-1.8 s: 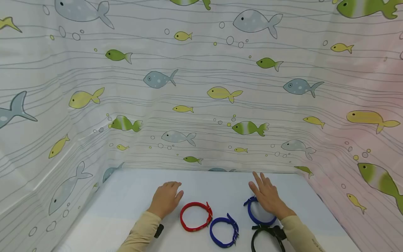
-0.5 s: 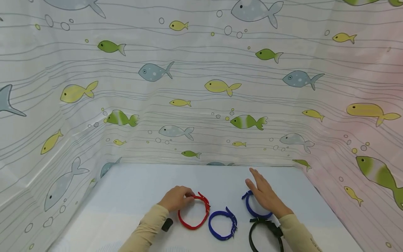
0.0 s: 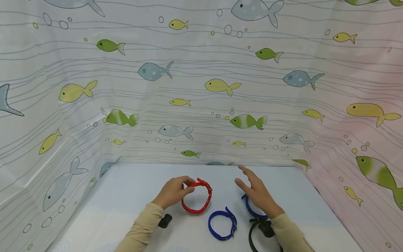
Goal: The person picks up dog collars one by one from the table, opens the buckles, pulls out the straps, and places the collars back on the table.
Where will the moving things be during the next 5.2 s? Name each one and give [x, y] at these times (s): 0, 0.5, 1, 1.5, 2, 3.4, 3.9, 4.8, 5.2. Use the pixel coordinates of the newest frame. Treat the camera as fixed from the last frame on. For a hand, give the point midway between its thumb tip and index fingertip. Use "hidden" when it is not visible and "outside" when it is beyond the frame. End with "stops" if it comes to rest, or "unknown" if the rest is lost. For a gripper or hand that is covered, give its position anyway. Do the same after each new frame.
red dog collar: [196, 197] [209, 195] [208, 198] [208, 197] [207, 199] [210, 195] stops
left hand: [191, 189] [201, 188] [209, 191] [208, 188] [208, 191] [208, 187] [213, 192] stops
right hand: [234, 174] [215, 187] [209, 192] [212, 186] [209, 191] [213, 186] stops

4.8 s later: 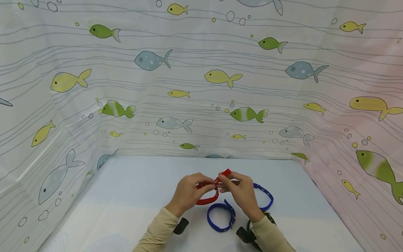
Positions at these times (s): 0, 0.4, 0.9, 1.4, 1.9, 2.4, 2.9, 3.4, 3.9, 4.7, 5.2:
right hand: [216, 178] [215, 179] [216, 179] [213, 181] [211, 181] [213, 185] stops

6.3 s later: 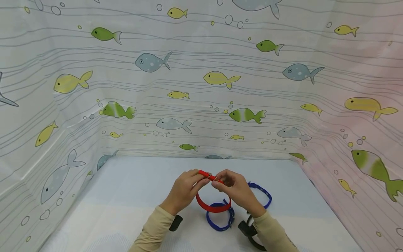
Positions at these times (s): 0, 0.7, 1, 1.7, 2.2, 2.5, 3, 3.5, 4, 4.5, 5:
red dog collar: [213, 193] [213, 194] [211, 194] [212, 195] [207, 193] [206, 195] [205, 184] [209, 171] [211, 172] [210, 175] [209, 176]
left hand: [205, 182] [204, 183] [204, 180] [203, 178] [199, 175] [193, 170] [177, 160] [171, 159] [173, 162] [168, 168] [165, 170]
right hand: [211, 183] [210, 183] [210, 182] [210, 182] [210, 182] [212, 181] [227, 170] [241, 160] [242, 164] [245, 170] [249, 173]

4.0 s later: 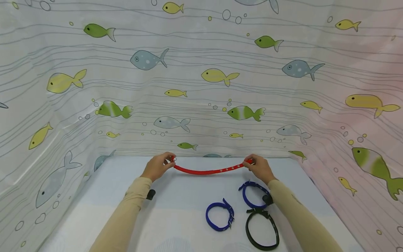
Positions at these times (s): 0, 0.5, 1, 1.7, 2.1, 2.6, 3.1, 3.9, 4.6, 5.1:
blue dog collar: [256, 195] [256, 195] [256, 195] [255, 197] [256, 196] [256, 192] [245, 182] [221, 186] [216, 193] [215, 192]
left hand: [171, 162] [166, 167] [164, 169] [164, 170] [174, 176] [185, 176] [195, 176] [215, 180] [215, 187] [214, 185]
right hand: [241, 163] [244, 169] [248, 172] [249, 187] [249, 186] [250, 179] [241, 174] [222, 180] [216, 189] [218, 185]

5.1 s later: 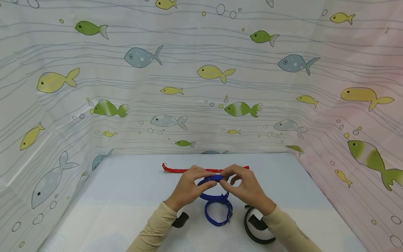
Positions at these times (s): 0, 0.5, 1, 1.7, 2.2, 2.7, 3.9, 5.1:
blue dog collar: [213, 188] [212, 190] [211, 185] [206, 185] [205, 183] [209, 188] [209, 183] [213, 187]

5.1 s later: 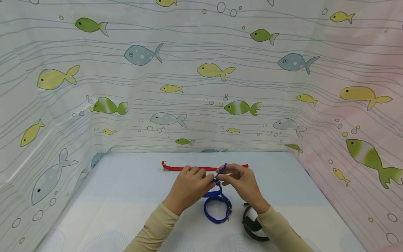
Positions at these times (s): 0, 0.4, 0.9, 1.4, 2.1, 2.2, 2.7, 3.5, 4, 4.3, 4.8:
left hand: [209, 182] [211, 181] [210, 180] [207, 178] [207, 178] [207, 177] [207, 180] [206, 180] [204, 179] [204, 179] [204, 175]

